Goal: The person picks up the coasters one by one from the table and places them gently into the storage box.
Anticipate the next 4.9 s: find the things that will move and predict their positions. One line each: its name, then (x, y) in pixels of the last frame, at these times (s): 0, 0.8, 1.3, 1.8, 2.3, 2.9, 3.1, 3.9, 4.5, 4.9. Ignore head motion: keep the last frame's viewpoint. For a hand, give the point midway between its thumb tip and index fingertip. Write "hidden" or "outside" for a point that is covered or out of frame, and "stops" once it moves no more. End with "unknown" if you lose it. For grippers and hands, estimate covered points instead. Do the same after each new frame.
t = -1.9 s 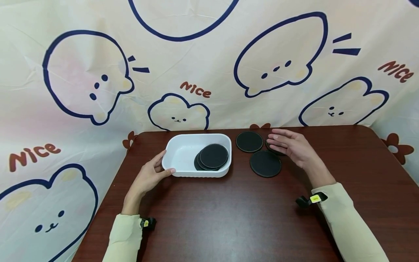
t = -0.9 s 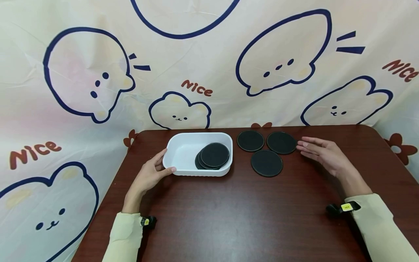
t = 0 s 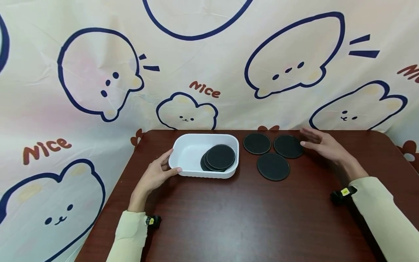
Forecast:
round black coaster: (289, 146) (289, 146) (291, 147) (301, 146) (307, 153) (301, 153) (297, 155) (271, 154) (250, 152) (238, 151)
right hand: (296, 134) (283, 140) (286, 141) (301, 138) (312, 143) (310, 147) (305, 149) (278, 147) (259, 145) (245, 144)

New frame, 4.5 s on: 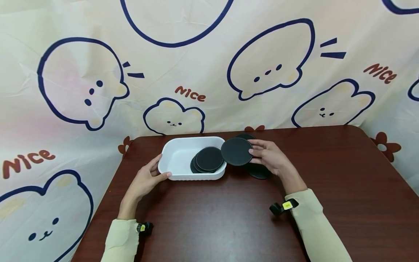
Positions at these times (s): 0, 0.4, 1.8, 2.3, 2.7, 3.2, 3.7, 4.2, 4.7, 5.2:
round black coaster: (237, 151) (225, 151) (207, 152) (205, 153) (205, 154) (205, 161) stops
right hand: (245, 144) (232, 144) (211, 143) (209, 144) (208, 144) (208, 143) (215, 139) (222, 140) (238, 140) (250, 141)

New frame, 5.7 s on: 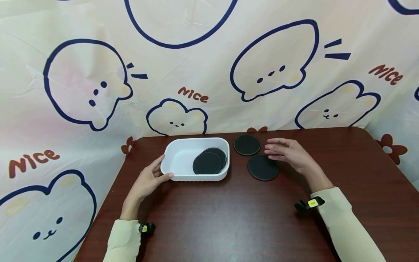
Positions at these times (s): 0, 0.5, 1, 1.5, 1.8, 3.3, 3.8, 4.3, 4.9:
round black coaster: (263, 167) (263, 167) (263, 167) (263, 167) (263, 167) (265, 169) (269, 165) (270, 156) (272, 155)
right hand: (264, 143) (273, 145) (269, 148) (260, 155) (259, 159) (258, 163) (267, 156) (273, 148) (278, 146)

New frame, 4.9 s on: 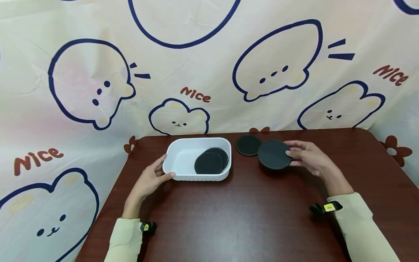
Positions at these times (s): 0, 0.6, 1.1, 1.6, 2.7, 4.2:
round black coaster: (274, 155) (271, 154) (269, 153) (258, 154) (232, 152) (211, 156)
right hand: (280, 147) (278, 146) (275, 146) (264, 147) (239, 145) (215, 147)

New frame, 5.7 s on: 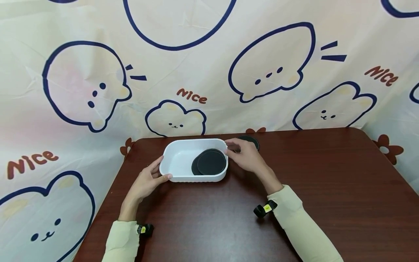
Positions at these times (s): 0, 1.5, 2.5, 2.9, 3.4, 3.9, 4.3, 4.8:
right hand: (220, 147) (258, 147) (254, 139) (249, 137) (242, 137) (242, 143) (244, 141) (252, 143)

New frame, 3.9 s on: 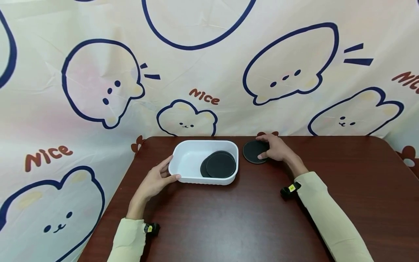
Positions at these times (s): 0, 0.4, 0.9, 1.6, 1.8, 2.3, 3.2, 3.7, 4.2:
round black coaster: (257, 151) (257, 151) (263, 156) (274, 161) (275, 164) (278, 170) (275, 169) (270, 166) (259, 160)
right hand: (253, 147) (256, 144) (263, 147) (275, 153) (277, 155) (283, 161) (282, 163) (277, 160) (267, 154)

